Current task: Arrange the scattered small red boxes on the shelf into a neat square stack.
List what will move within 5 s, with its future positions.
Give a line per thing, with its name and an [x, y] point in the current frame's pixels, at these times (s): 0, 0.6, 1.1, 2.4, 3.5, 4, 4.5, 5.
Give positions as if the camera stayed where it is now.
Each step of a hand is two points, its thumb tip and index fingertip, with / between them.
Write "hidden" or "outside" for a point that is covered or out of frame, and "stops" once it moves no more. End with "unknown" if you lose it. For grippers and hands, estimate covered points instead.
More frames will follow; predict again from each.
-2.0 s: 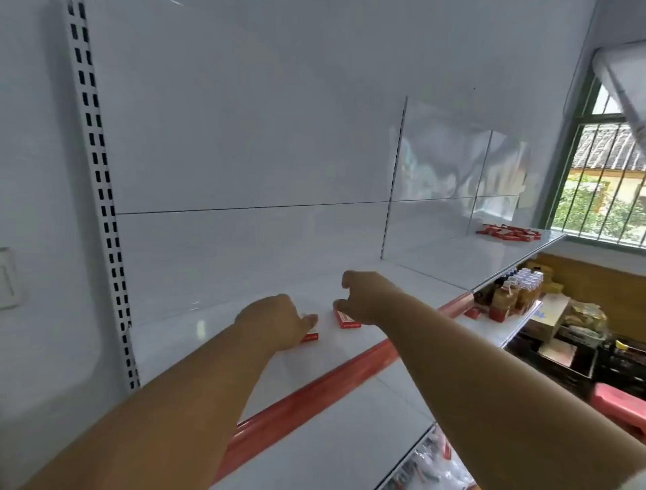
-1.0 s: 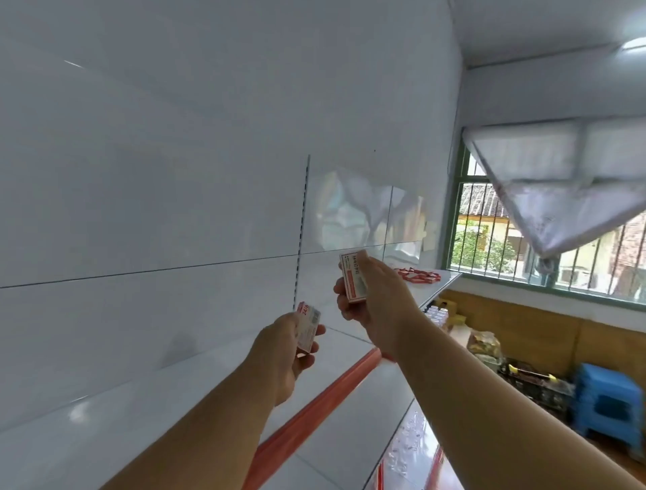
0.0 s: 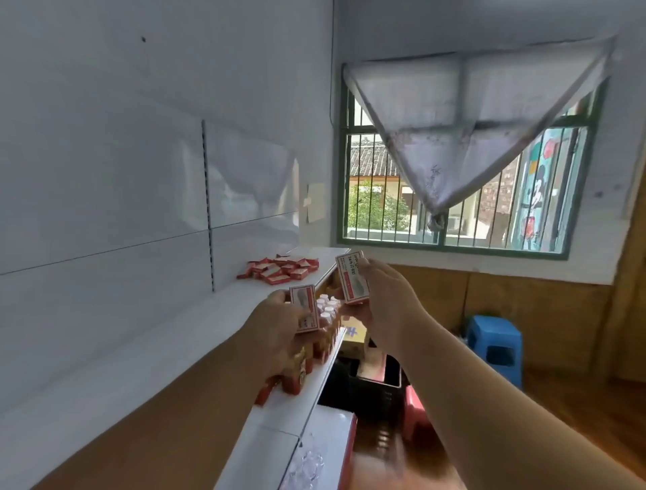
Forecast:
small red and white box: [304, 308] [350, 258] [330, 239] [284, 261] hidden [278, 259] stops
small red and white box: [352, 277] [375, 242] [344, 230] [292, 254] stops
small red and white box: hidden hidden hidden [303, 265] [299, 243] [317, 237] [304, 245] [303, 248]
left hand: [307, 313]/[309, 299] [353, 255]/[350, 248] [332, 237]/[330, 233] [290, 247]/[293, 245] [299, 238]/[299, 236] [318, 237]/[315, 229] [304, 245]/[303, 245] [300, 245]/[295, 243]
right hand: [358, 263]/[343, 267] [378, 234]/[370, 238] [345, 225]/[342, 226] [296, 245]/[292, 246] [312, 228]/[305, 234] [320, 229]/[320, 234] [305, 241]/[306, 243] [305, 241]/[309, 239]

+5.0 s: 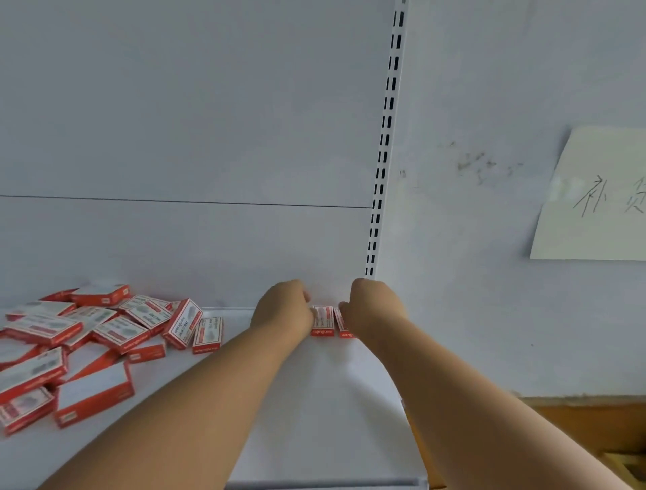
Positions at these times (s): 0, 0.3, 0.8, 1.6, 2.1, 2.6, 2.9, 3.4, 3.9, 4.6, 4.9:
small red and white box: hidden hidden hidden [40, 328] [39, 294] [265, 358] [325, 358] [329, 355] stops
small red and white box: hidden hidden hidden [44, 325] [42, 335] [298, 367] [354, 359] [355, 356] stops
left hand: [306, 306]/[306, 295] [211, 298]/[223, 284] outside/[16, 303] [16, 328]/[35, 314] [28, 292]/[24, 295] [249, 352]/[254, 346] [321, 353]/[312, 335] [330, 345]/[315, 333] [138, 350]/[129, 353] outside outside
right hand: [350, 303]/[358, 306] [263, 282]/[270, 292] [22, 330]/[44, 315] [50, 324]/[52, 324] [33, 349]/[45, 317] [294, 367]/[298, 361] [359, 357]/[362, 356] [375, 343]/[374, 341] [173, 329]/[179, 324] [2, 354]/[24, 340] outside/[12, 328]

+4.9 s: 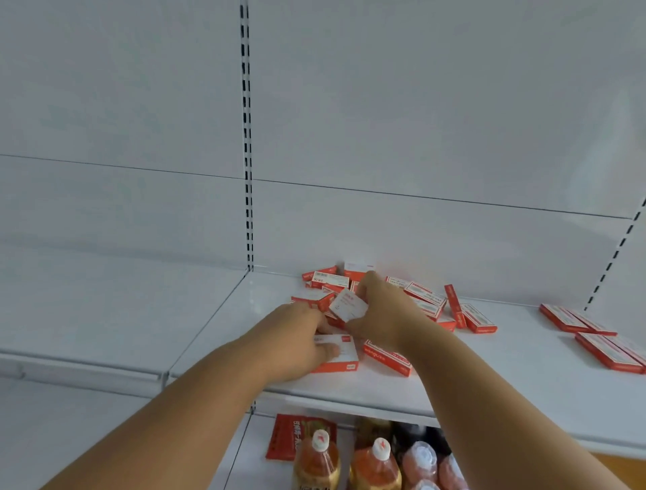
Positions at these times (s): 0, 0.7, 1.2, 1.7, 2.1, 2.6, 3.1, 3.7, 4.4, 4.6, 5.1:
thick red box with white top: [336, 353] [216, 270] stops
thick red box with white top: [348, 306] [262, 265] [241, 276] stops
small red and white box: hidden hidden hidden [290, 315] [301, 321] [302, 318] [291, 278] [511, 332] [597, 331] [576, 303] [567, 313]
small red and white box: hidden hidden hidden hidden hidden hidden [353, 272] [567, 335] [627, 337] [608, 306] [590, 318]
left hand: [339, 347]/[334, 329] [213, 269]/[215, 254] [214, 270]/[204, 274] [249, 280]/[250, 264] [300, 315]/[309, 293] [296, 322]/[307, 307] [300, 298]/[290, 273] [509, 332]/[504, 319] [596, 332]/[587, 327] [579, 305]/[573, 303] [564, 302]/[556, 305]
right hand: [343, 324]/[354, 294] [256, 259]/[268, 247] [249, 270]/[251, 272] [288, 269]/[283, 266] [305, 303]/[319, 291] [345, 298]/[340, 282] [346, 282]/[350, 275] [564, 347]/[556, 336] [645, 336]/outside [624, 303]/[635, 313] [595, 292]/[616, 297]

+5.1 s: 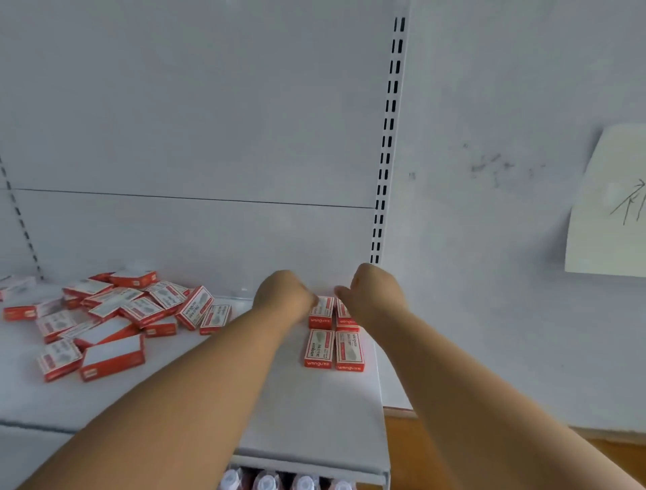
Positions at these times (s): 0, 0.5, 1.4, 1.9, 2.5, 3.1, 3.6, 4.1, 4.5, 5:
small red and white box: hidden hidden hidden [155, 265] [320, 334] [324, 341] stops
small red and white box: hidden hidden [136, 283] [177, 266] [367, 332] [349, 346] stops
thick red box with white top: [30, 307] [30, 307] [30, 307] [30, 307] [30, 307] [30, 307] [30, 307] [25, 305] [37, 283] [43, 253]
thick red box with white top: [133, 277] [133, 277] [133, 277] [133, 277] [133, 277] [133, 277] [133, 277] [133, 277] [133, 277] [117, 257]
left hand: [314, 297]/[307, 301] [121, 304]/[126, 304] [133, 296]/[124, 283] [154, 267]/[144, 247] [305, 330]/[317, 306] [287, 313]/[292, 304] outside [16, 321]/[38, 288] [41, 270]/[29, 281] [45, 256]/[42, 250]
right hand: [340, 286]/[356, 290] [157, 279]/[165, 280] [140, 284]/[147, 283] [181, 259]/[176, 250] [364, 322]/[380, 326] [339, 304]/[346, 303] [23, 291]/[24, 286] [74, 282]/[66, 273] [122, 275]/[128, 264] [93, 249]/[122, 250]

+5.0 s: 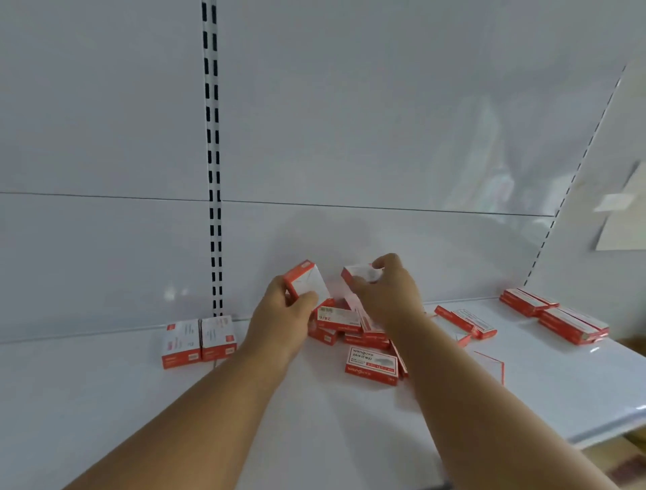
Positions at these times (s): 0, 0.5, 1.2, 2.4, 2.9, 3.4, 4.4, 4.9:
thick red box with white top: [307, 283] [293, 296] [167, 387] [178, 384] [178, 384] [178, 384] hidden hidden
thick red box with white top: [361, 277] [330, 276] [220, 353] hidden [215, 388] [215, 388] hidden hidden
small red and white box: [339, 317] hidden hidden [347, 319] [340, 287] [446, 321] [521, 288] [528, 292]
small red and white box: [371, 365] hidden hidden [362, 362] [387, 295] [494, 313] [545, 283] [538, 293]
left hand: [312, 287]/[311, 280] [294, 289]/[293, 266] [173, 370]/[166, 355] [336, 318]/[344, 311] [353, 301]/[343, 286] [450, 333]/[442, 318] [533, 291]/[520, 292] [534, 287]/[529, 292]
right hand: [350, 272]/[370, 269] [349, 265]/[326, 281] [241, 333]/[223, 333] [375, 362]/[374, 345] [389, 304]/[383, 287] [494, 321]/[491, 305] [551, 279]/[553, 286] [545, 282]/[549, 283]

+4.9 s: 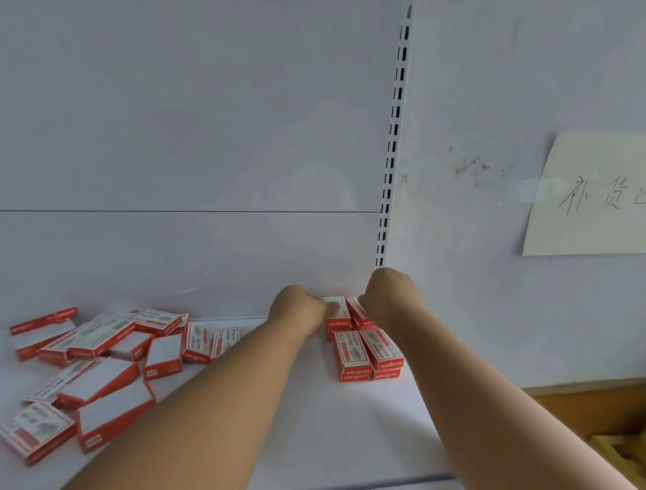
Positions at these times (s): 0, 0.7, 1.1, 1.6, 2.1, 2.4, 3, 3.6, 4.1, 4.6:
small red and white box: [197, 341] [197, 341] [197, 341] [197, 341] [202, 344] [175, 316] [224, 319] [354, 347] [337, 349] [319, 350]
small red and white box: [359, 311] [322, 308] [331, 301] [346, 305] [361, 309] stops
small red and white box: [225, 341] [225, 341] [225, 341] [223, 344] [221, 346] [214, 324] [290, 312] [384, 346] [365, 348] [342, 350]
left hand: [338, 304]/[327, 310] [257, 323]/[250, 319] [310, 304]/[309, 292] [284, 307]/[296, 299] [205, 361]/[216, 317] [192, 337]/[189, 285] [244, 337]/[239, 300] [373, 362]/[355, 329] [249, 349]/[247, 318] [81, 351]/[97, 319]
right hand: [370, 297]/[372, 299] [325, 310]/[332, 302] [352, 302]/[349, 303] [344, 300]/[340, 297] [225, 348]/[217, 317] [193, 348]/[230, 299] [279, 320]/[308, 307] [381, 360]/[369, 332] [265, 328]/[257, 310] [136, 357]/[151, 331]

